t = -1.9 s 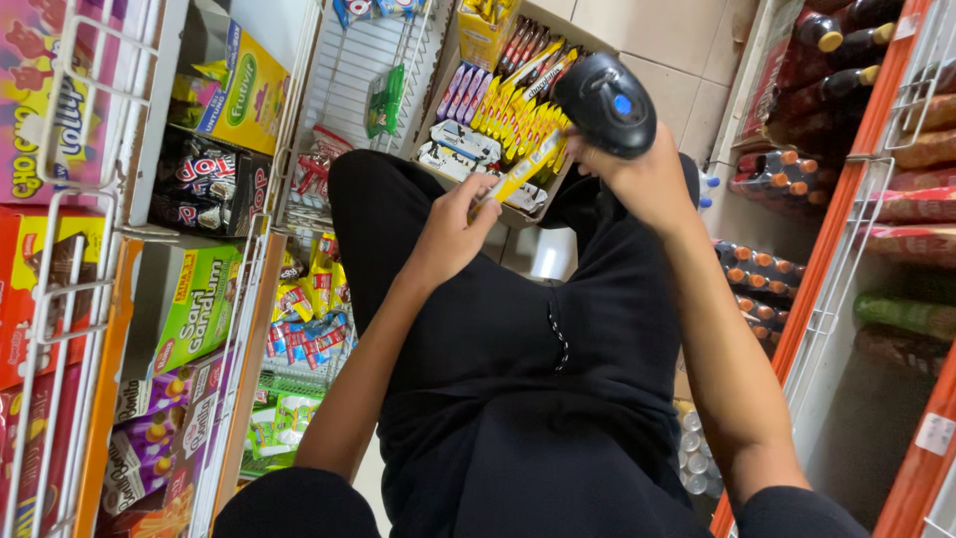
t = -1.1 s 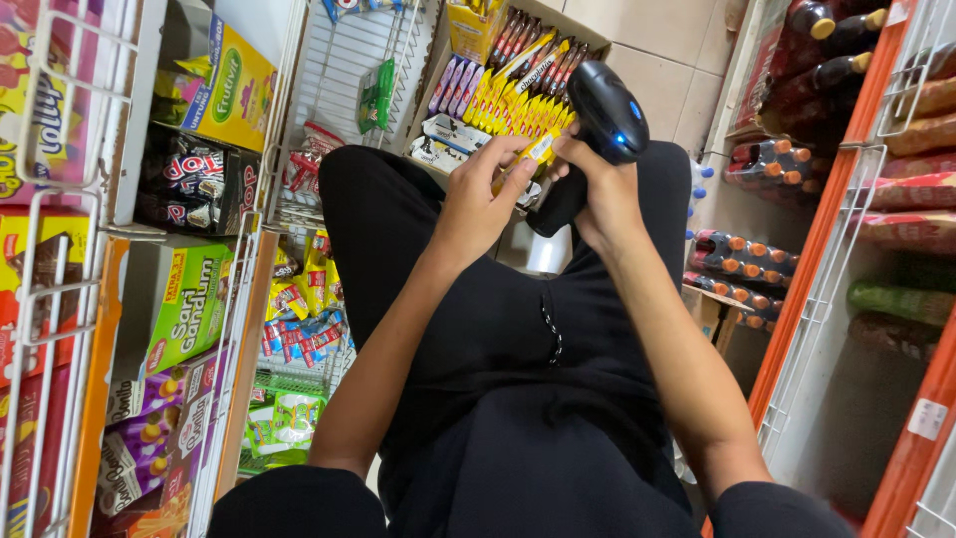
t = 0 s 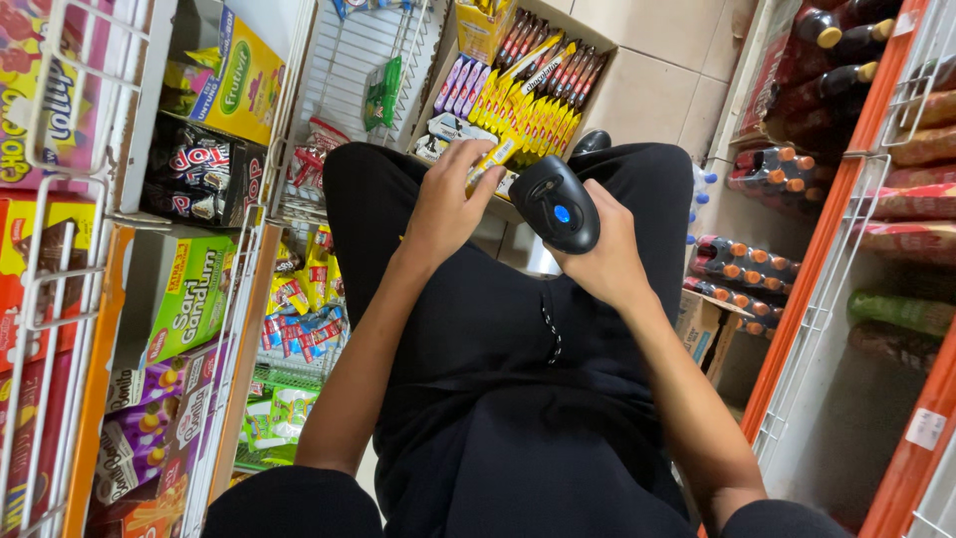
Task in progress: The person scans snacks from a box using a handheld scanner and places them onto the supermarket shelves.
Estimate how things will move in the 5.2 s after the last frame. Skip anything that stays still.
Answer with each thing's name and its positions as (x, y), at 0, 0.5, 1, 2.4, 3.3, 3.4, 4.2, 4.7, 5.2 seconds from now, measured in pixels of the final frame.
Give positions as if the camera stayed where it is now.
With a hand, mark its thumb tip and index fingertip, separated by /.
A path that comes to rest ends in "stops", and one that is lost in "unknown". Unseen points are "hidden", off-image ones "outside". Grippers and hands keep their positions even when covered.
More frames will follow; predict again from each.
black handheld barcode scanner: (554, 203) (581, 176) (635, 135) (540, 118) (513, 168) (511, 179) (549, 222) (555, 217) (557, 208)
yellow wafer stick packet: (491, 161) (466, 87) (469, 13) hidden hidden hidden hidden hidden hidden
yellow wafer stick packet: (532, 57) (532, 57) (532, 57) (492, 97) (469, 169) (469, 194) (474, 182) (478, 180) (458, 151)
left hand: (499, 170)/(491, 148) (471, 89)/(454, 55) outside (478, 142)/(481, 134) (464, 179)/(473, 183) (467, 178)/(474, 192) (479, 200)/(477, 176) (485, 196)/(480, 175) (468, 171)/(458, 151)
right hand: (546, 234)/(559, 206) (569, 210)/(583, 177) (618, 171)/(637, 124) (546, 137)/(548, 119) (528, 196)/(522, 161) (536, 211)/(525, 177) (568, 253)/(560, 215) (572, 251)/(569, 218) (570, 241)/(567, 208)

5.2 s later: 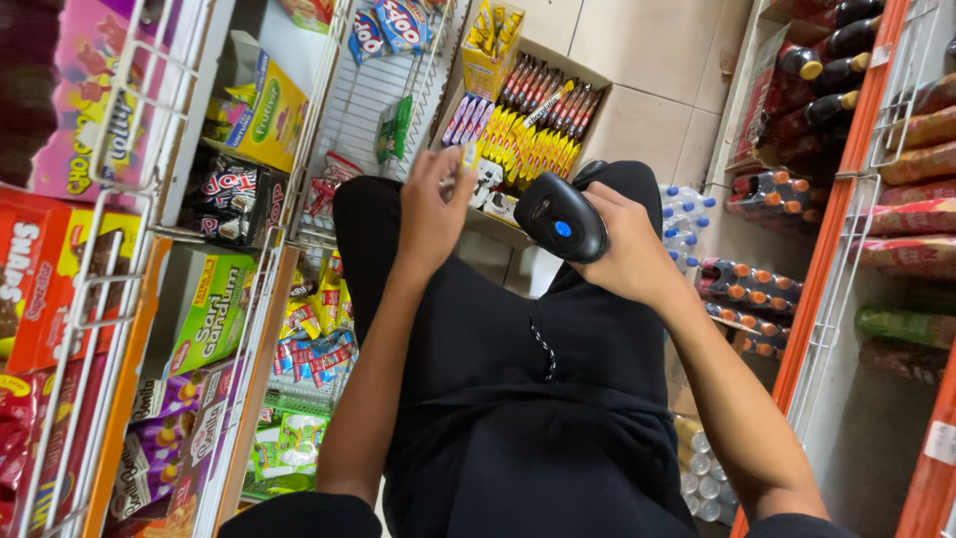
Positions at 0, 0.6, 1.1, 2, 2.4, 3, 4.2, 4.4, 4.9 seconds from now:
black handheld barcode scanner: (560, 217) (573, 188) (625, 111) (596, 61) (560, 81) (531, 121) (591, 106) (606, 97) (569, 194)
yellow wafer stick packet: (466, 161) (433, 14) (450, 12) hidden hidden hidden hidden hidden hidden
yellow wafer stick packet: (545, 106) (545, 106) (545, 106) outside (527, 59) (467, 121) (462, 270) (458, 269) (430, 277)
left hand: (473, 175)/(465, 155) (438, 19)/(439, 3) (449, 19)/(447, 3) (523, 54)/(529, 33) (501, 115)/(495, 100) (462, 139)/(453, 112) (521, 186)/(516, 160) (521, 180)/(517, 150) (494, 165)/(490, 137)
right hand: (571, 249)/(569, 217) (571, 218)/(583, 188) (624, 145)/(641, 112) (610, 87)/(604, 62) (584, 105)/(575, 76) (546, 157)/(544, 111) (548, 162)/(559, 136) (550, 148)/(564, 117) (566, 226)/(578, 199)

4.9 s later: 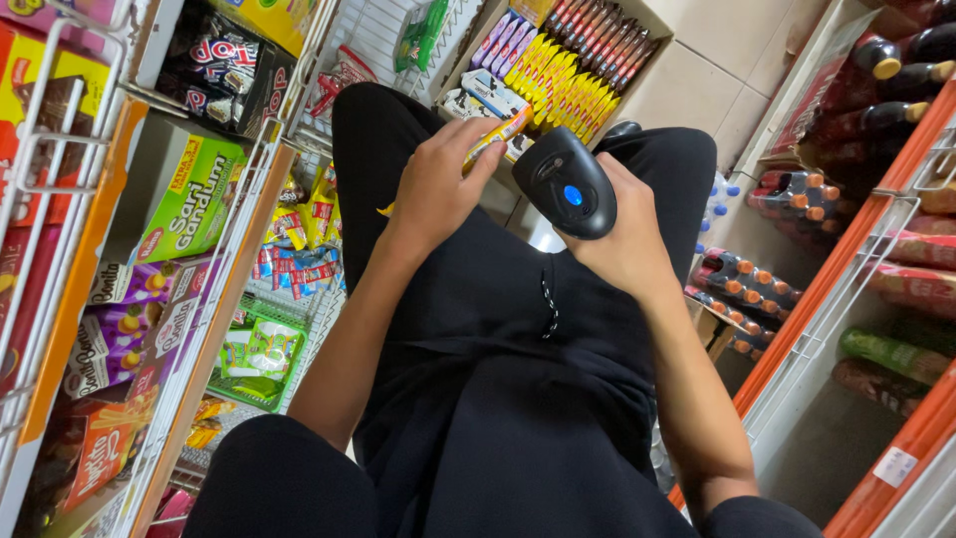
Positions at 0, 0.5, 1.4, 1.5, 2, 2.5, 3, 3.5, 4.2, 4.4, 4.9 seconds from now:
black handheld barcode scanner: (565, 184) (564, 184) (600, 160) (606, 150) (646, 101) (600, 6) (582, 11) (572, 72) (581, 109) (572, 113) (561, 109)
yellow wafer stick packet: (490, 140) (493, 134) outside outside hidden hidden hidden hidden hidden hidden hidden
yellow Chocolatos display box: (533, 7) (533, 7) (533, 7) (533, 7) (533, 7) outside (537, 4) (536, 88) (539, 110) (532, 122) (529, 126)
left hand: (496, 147)/(496, 121) (495, 139)/(492, 116) (503, 40)/(491, 13) (506, 14)/outside (528, 16)/(525, 3) (524, 23)/outside (511, 53)/(491, 42) (502, 133)/(497, 134) (527, 159)/(508, 145) (519, 155)/(501, 146) (518, 163)/(497, 155)
right hand: (557, 215)/(573, 190) (557, 218)/(572, 190) (578, 189)/(594, 159) (586, 182)/(602, 146) (627, 138)/(634, 117) (568, 24)/(576, 28) (550, 42)/(569, 36) (549, 101)/(564, 88) (555, 132)/(569, 125) (549, 136)/(564, 122) (556, 137)/(560, 115)

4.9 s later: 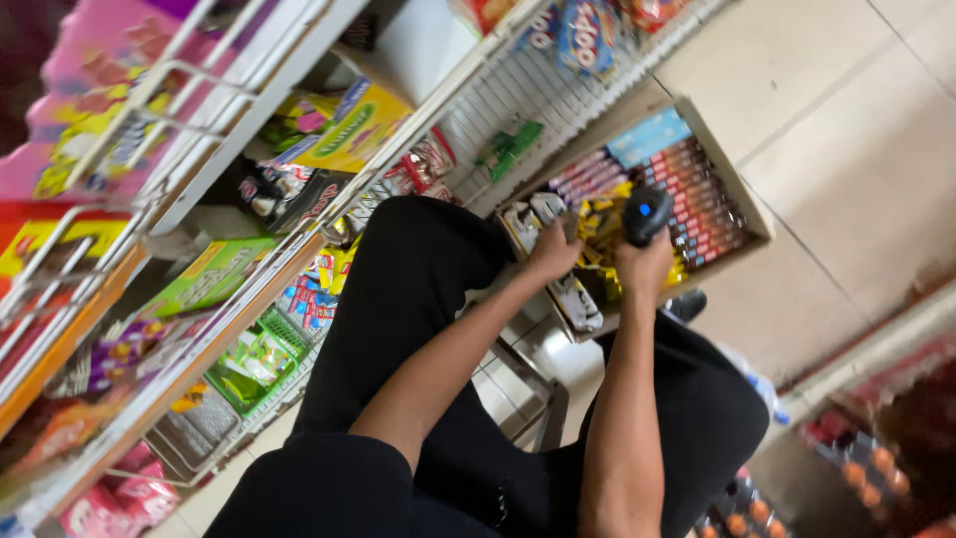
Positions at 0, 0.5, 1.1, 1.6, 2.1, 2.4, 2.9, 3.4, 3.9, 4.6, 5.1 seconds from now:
black handheld barcode scanner: (645, 215) (633, 183) (594, 171) (440, 182) (432, 163) (498, 131) (508, 130) (499, 136) (502, 139) (527, 214) (538, 271)
black TOP snack packet: (358, 30) (358, 30) hidden hidden hidden hidden (370, 27) (379, 45) (375, 56) (459, 264) (474, 307)
left hand: (581, 239)/(565, 220) (613, 222)/(584, 218) (568, 192)/(576, 185) (468, 196)/(451, 183) (397, 162)/(414, 152) (432, 89)/(413, 26) (424, 14)/(397, 9) (425, 37)/(406, 30) (421, 73)/(417, 30) (469, 323)/(488, 308) (451, 394)/(444, 399)
right hand: (627, 240)/(642, 220) (611, 208)/(626, 194) (588, 193)/(608, 176) (465, 219)/(461, 177) (439, 210)/(443, 162) (482, 179)/(501, 126) (498, 181)/(518, 130) (494, 185)/(516, 132) (491, 189)/(507, 139) (505, 232)/(501, 223) (499, 312)/(496, 281)

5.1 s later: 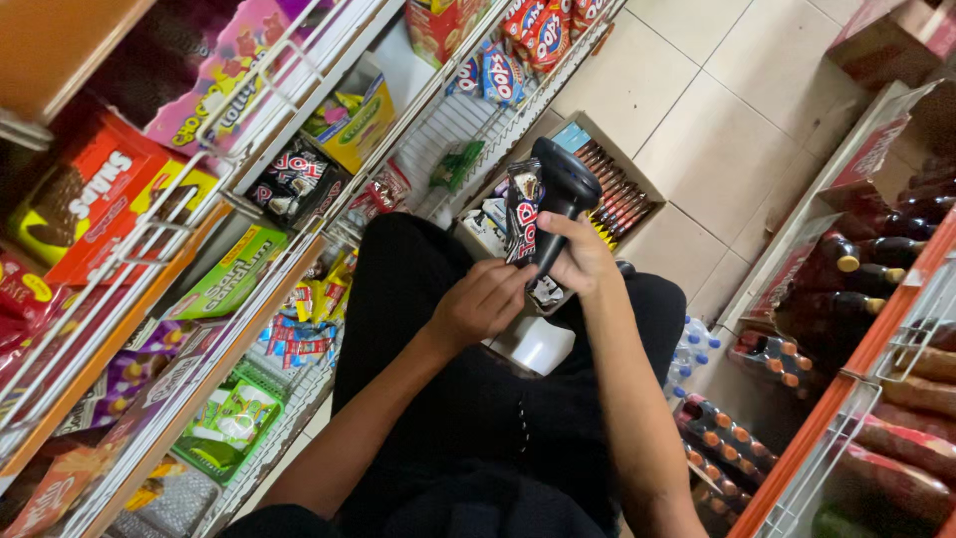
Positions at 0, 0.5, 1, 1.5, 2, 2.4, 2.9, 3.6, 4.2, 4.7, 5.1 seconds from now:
black handheld barcode scanner: (565, 178) (510, 199) (503, 219) (511, 228) (600, 197) (675, 218) (673, 229) (672, 216) (613, 147) (580, 111) (572, 69)
yellow Chocolatos display box: (579, 180) (579, 180) (579, 180) (579, 180) (579, 180) (579, 180) (582, 180) (572, 178) (479, 175) (414, 175) (396, 146)
black TOP snack packet: (523, 214) (456, 216) (290, 156) hidden hidden hidden hidden hidden hidden hidden hidden
left hand: (520, 286)/(517, 287) (476, 249)/(452, 204) (324, 171)/(287, 161) (352, 187)/(331, 163) (504, 207)/(499, 185) (552, 187)/(517, 168) (559, 173)/(549, 167) (532, 193)/(530, 193) (502, 212)/(484, 200) (479, 216)/(450, 200) (485, 190)/(449, 176)
right hand: (542, 217)/(531, 199) (464, 248)/(481, 219) (465, 260)/(480, 239) (475, 263)/(485, 250) (568, 220)/(570, 211) (638, 228)/(643, 223) (636, 239)/(640, 236) (634, 220)/(646, 215) (559, 168)/(573, 136) (526, 151)/(526, 113) (521, 113)/(512, 84)

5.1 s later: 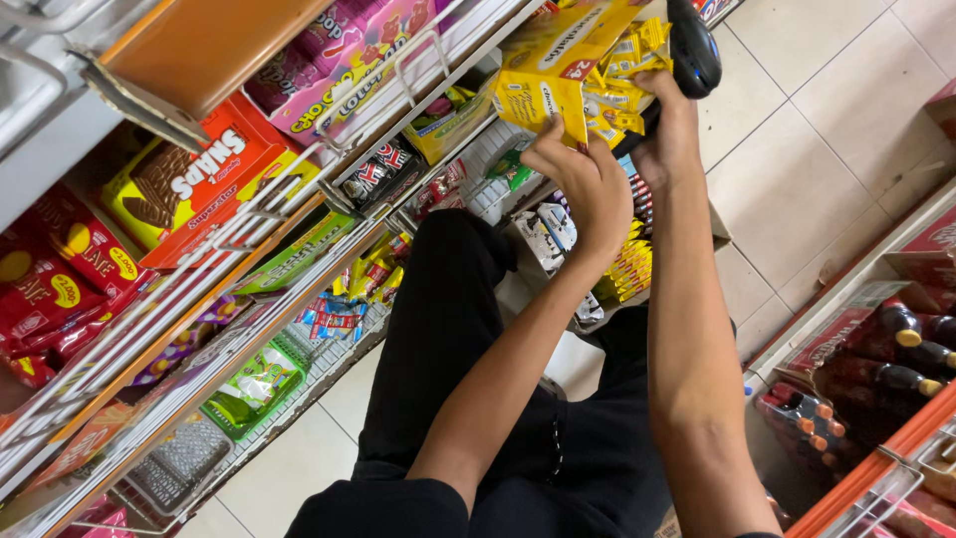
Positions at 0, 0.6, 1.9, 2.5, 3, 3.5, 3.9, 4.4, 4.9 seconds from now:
black handheld barcode scanner: (693, 51) (661, 21) (602, 47) (628, 131) (695, 186) (689, 189) (676, 202) (655, 207) (603, 196)
yellow Chocolatos display box: (580, 75) (567, 47) outside (510, 25) (464, 54) stops
left hand: (594, 139)/(564, 121) (563, 92)/(538, 88) (531, 52)/(522, 38) (525, 98)/(532, 59) (513, 61)/(512, 64) (565, 96)/(552, 100) (576, 207)/(576, 196) (572, 214)/(572, 209) (566, 211)/(569, 204)
right hand: (641, 79)/(632, 54) (613, 44)/(611, 15) (572, 46)/(575, 47) (596, 129)/(603, 126) (665, 181)/(667, 185) (661, 191)/(661, 195) (649, 208)/(656, 208) (634, 220)/(652, 208) (594, 213)/(613, 203)

